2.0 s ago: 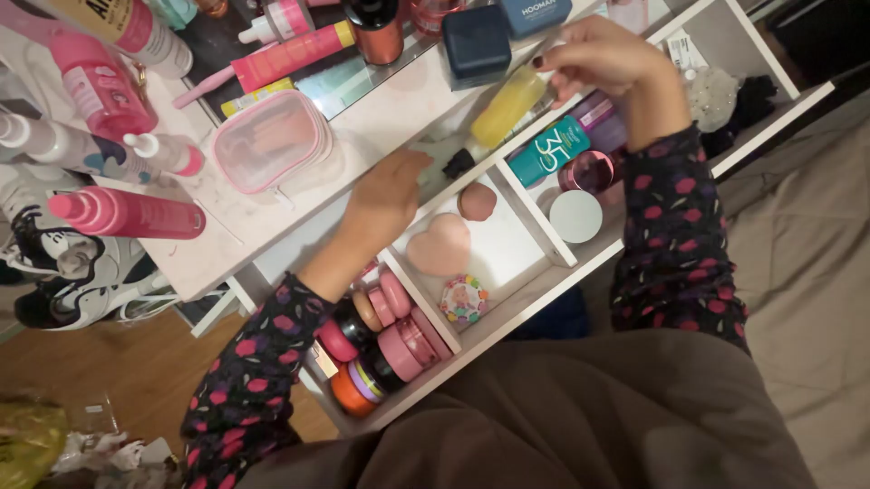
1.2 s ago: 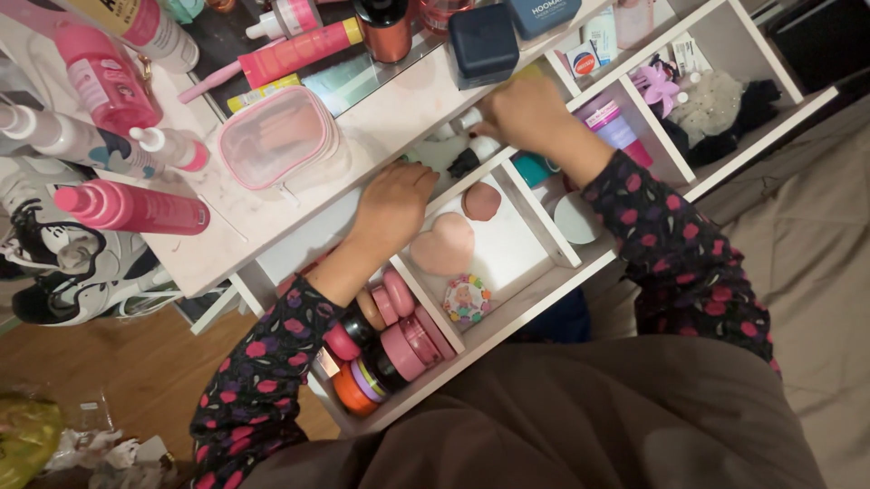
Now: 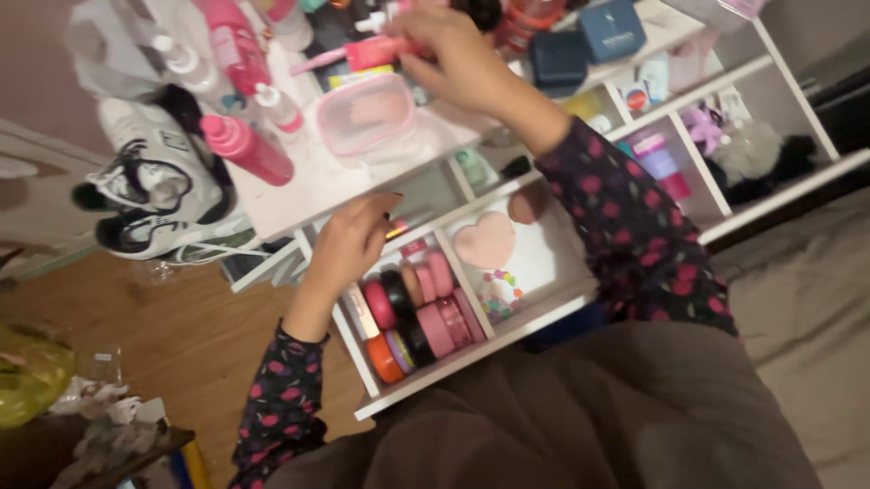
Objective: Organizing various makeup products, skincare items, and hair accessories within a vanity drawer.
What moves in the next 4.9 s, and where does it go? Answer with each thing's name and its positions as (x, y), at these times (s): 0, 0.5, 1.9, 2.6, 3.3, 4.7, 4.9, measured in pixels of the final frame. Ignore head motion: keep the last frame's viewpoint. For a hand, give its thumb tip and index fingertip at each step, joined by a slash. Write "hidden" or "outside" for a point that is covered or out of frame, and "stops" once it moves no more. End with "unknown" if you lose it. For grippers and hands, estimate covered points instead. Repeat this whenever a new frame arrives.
hot pink spray can: (250, 149) (250, 149) (294, 189) (387, 209) (347, 205) stops
white spray bottle with blue pattern: (201, 76) (201, 76) (201, 76) (201, 76) (201, 76) (429, 176) (429, 177)
left hand: (380, 224)/(394, 199) (289, 190)/(215, 162) (327, 193)/(279, 168) (397, 239)/(428, 197) (272, 153)/(280, 148) (443, 180)/(418, 164) (438, 187)/(427, 166)
right hand: (401, 59)/(390, 29) outside/(349, 4) (532, 143)/(538, 101) (529, 135)/(529, 103) (538, 135)/(541, 111) (541, 146)/(554, 116) (542, 145)/(553, 117)

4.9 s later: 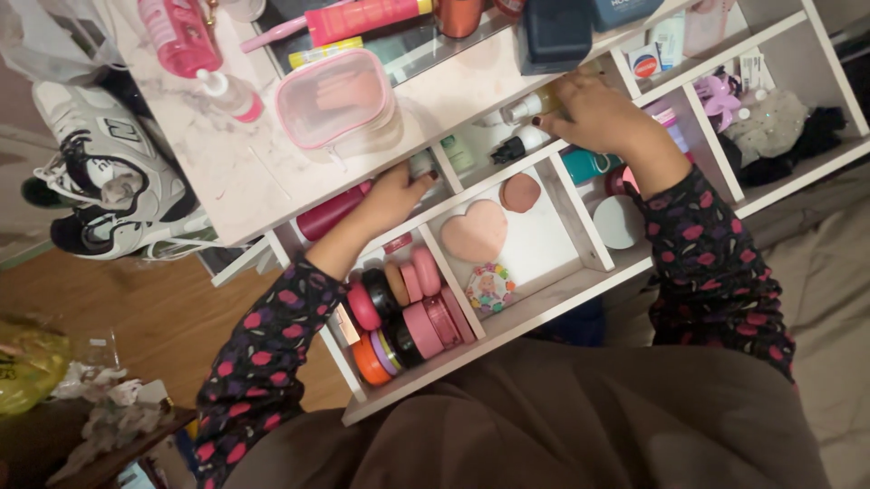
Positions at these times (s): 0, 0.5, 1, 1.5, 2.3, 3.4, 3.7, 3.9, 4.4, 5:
white spray bottle with blue pattern: (421, 167) (441, 172) stops
teal tube marked 35: (590, 162) (590, 162) (590, 162) (590, 162) (608, 162) (523, 222) (543, 225) (567, 240) (650, 229) (650, 229)
left hand: (432, 177)/(419, 152) (424, 216)/(419, 192) (416, 223)/(427, 211) (497, 232)/(510, 213) (469, 234)/(484, 223) (480, 246)/(484, 244) (492, 245)/(494, 234) (504, 246)/(500, 253) (512, 247)/(509, 264) (516, 269)/(506, 281)
right hand: (542, 122)/(552, 88) (599, 131)/(580, 99) (668, 152)/(674, 148) (685, 180)/(691, 163) (619, 180)/(614, 174) (556, 216)/(532, 216) (687, 165)/(666, 144) (726, 170)/(715, 144) (691, 200)/(687, 187) (689, 223)/(680, 204)

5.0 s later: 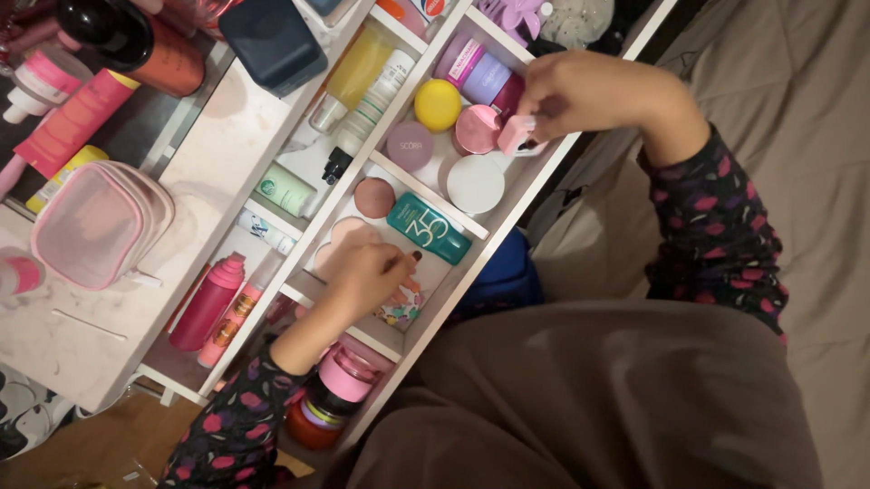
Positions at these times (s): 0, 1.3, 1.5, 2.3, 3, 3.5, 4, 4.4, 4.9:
small pale pink box: (517, 133) hidden hidden (536, 145) (536, 142) (528, 164) (546, 34) (541, 2) (545, 2)
dark navy square case: (273, 45) (273, 45) (273, 45) (273, 45) (273, 45) (273, 45) (273, 45) (273, 45) (308, 59)
left hand: (411, 264)/(411, 277) (501, 206)/(472, 159) (503, 207)/(473, 157) (479, 203)/(478, 163) (436, 217)/(444, 185) (435, 215)/(445, 188) (417, 195)/(425, 177) (297, 107)/(254, 40) (326, 102)/(291, 52)
right hand: (538, 136)/(522, 122) (494, 143)/(467, 118) (499, 150)/(469, 117) (550, 83)/(544, 65) (542, 145)/(571, 119) (526, 180)/(544, 150) (548, 58)/(559, 16) (550, 28)/outside (558, 25)/outside

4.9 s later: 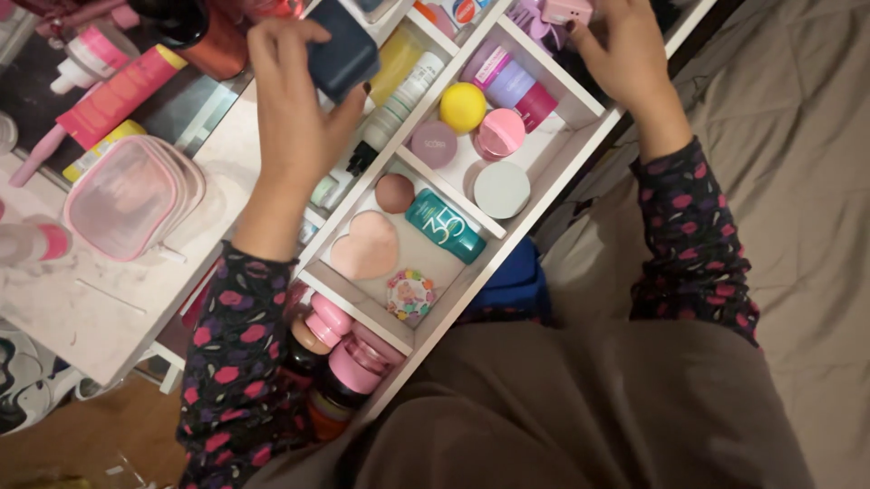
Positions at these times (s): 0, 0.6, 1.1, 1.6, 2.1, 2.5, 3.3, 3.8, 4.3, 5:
dark navy square case: (340, 49) (551, 140) (564, 148) (553, 144) (558, 128) (565, 126) (586, 120) stops
blue Hooman case: outside outside outside outside outside (555, 122) (597, 84) (597, 86) (600, 86) (592, 87)
pink jar with shiny lid: (500, 133) (500, 133) (500, 133) (500, 133) (500, 133) hidden hidden (518, 137) (494, 128) (445, 133)
left hand: (351, 93)/(323, 42) (562, 158)/(521, 130) (554, 152)/(542, 138) (387, 25)/outside (412, 36)/outside (527, 174)/(510, 96) (498, 147)/(518, 133) (498, 141)/(523, 127) (476, 153)/(510, 126) (512, 213)/(520, 158)
right hand: (578, 32)/(591, 8) (564, 121)/(557, 113) (552, 124)/(562, 114) (554, 112)/(564, 97) (535, 159)/(546, 108) (561, 124)/(561, 81) (620, 79)/(620, 41) (617, 80)/(618, 50) (619, 81)/(619, 43) (611, 85)/(619, 49)

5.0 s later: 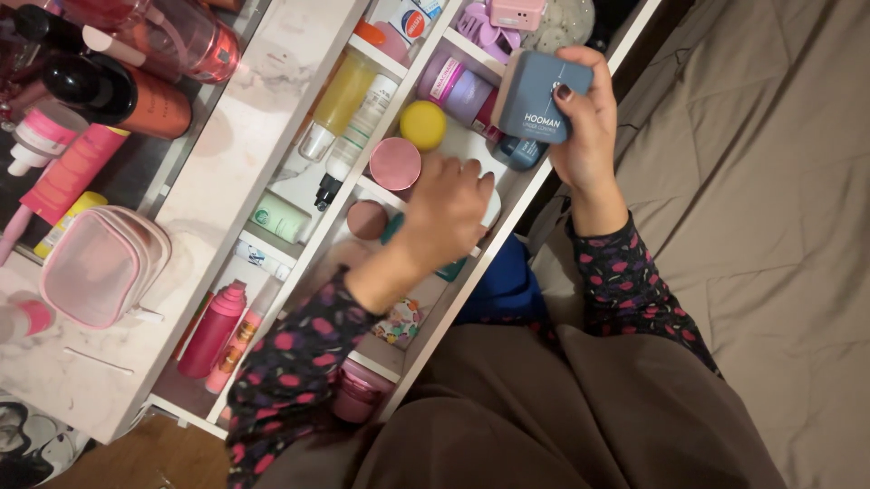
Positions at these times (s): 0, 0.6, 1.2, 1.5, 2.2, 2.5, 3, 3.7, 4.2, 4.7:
blue Hooman case: (542, 96) (525, 165) (477, 219) (473, 224) (466, 221) stops
pink jar with shiny lid: (396, 163) (396, 163) (396, 163) (396, 163) (396, 163) (397, 171) (415, 179) (481, 98) (393, 172) (378, 170)
white-lidded round jar: (483, 204) (476, 156) (458, 162) (458, 162) (448, 169) (447, 164) stops
small yellow jar: (423, 125) (423, 125) (423, 125) (423, 125) (423, 125) (423, 125) (423, 125) (423, 125) (423, 125) (400, 123)
left hand: (484, 226)/(485, 171) (460, 183)/(469, 149) (425, 183)/(448, 155) (391, 187)/(411, 159) (422, 208)/(421, 190) (399, 191)/(400, 133) (435, 195)/(406, 120) (408, 170)/(386, 136) (357, 215)/(343, 151) (356, 223)/(340, 156)
right hand: (563, 90)/(567, 54) (546, 179)/(517, 149) (486, 241)/(464, 217) (477, 241)/(457, 217) (456, 200)/(445, 148) (456, 191)/(445, 144) (440, 209)/(407, 152) (456, 125)/(499, 52) (410, 191)/(371, 150) (415, 150)/(406, 96)

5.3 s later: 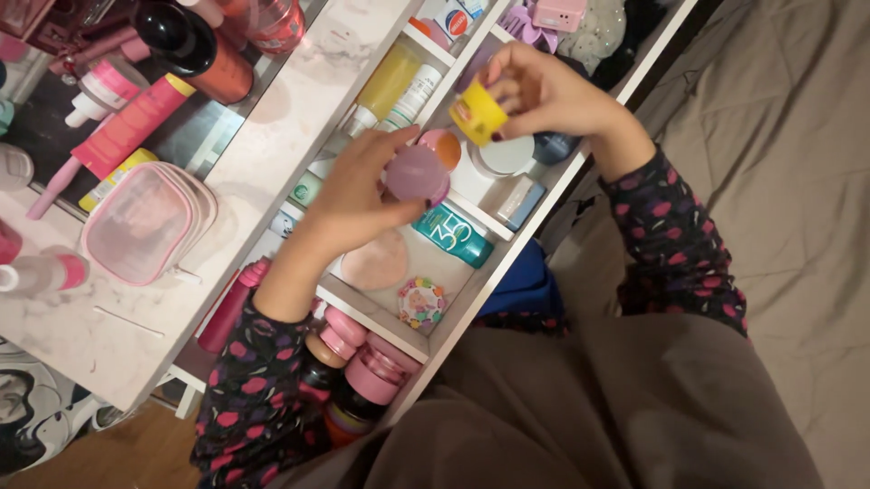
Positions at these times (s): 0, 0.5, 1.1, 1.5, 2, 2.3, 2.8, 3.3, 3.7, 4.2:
white-lidded round jar: (503, 152) (506, 151) (509, 150) (511, 148) (494, 168) (491, 184) (490, 191) (489, 199) stops
small yellow jar: (478, 113) (483, 143) (563, 36) (564, 47) (571, 45) (571, 44) (590, 28) (601, 24) (535, 84) (465, 140)
mauve jar with magenta label: (416, 177) (458, 183) (554, 86) (552, 94) (555, 91) (555, 90) (566, 73) (573, 68) (525, 121) (487, 146)
left hand: (419, 206)/(419, 131) (468, 211)/(446, 108) (499, 179)/(483, 122) (516, 173)/(498, 126) (480, 190)/(500, 130) (482, 208)/(499, 166) (545, 144)/(567, 115) (555, 140)/(568, 124) (463, 150)/(471, 98) (366, 272)/(373, 227)
right hand: (504, 134)/(492, 85) (512, 162)/(483, 124) (556, 111)/(571, 13) (545, 119)/(573, 33) (547, 117)/(579, 32) (549, 115)/(580, 29) (556, 96)/(601, 16) (565, 89)/(604, 8) (523, 141)/(532, 57) (499, 145)/(447, 120)

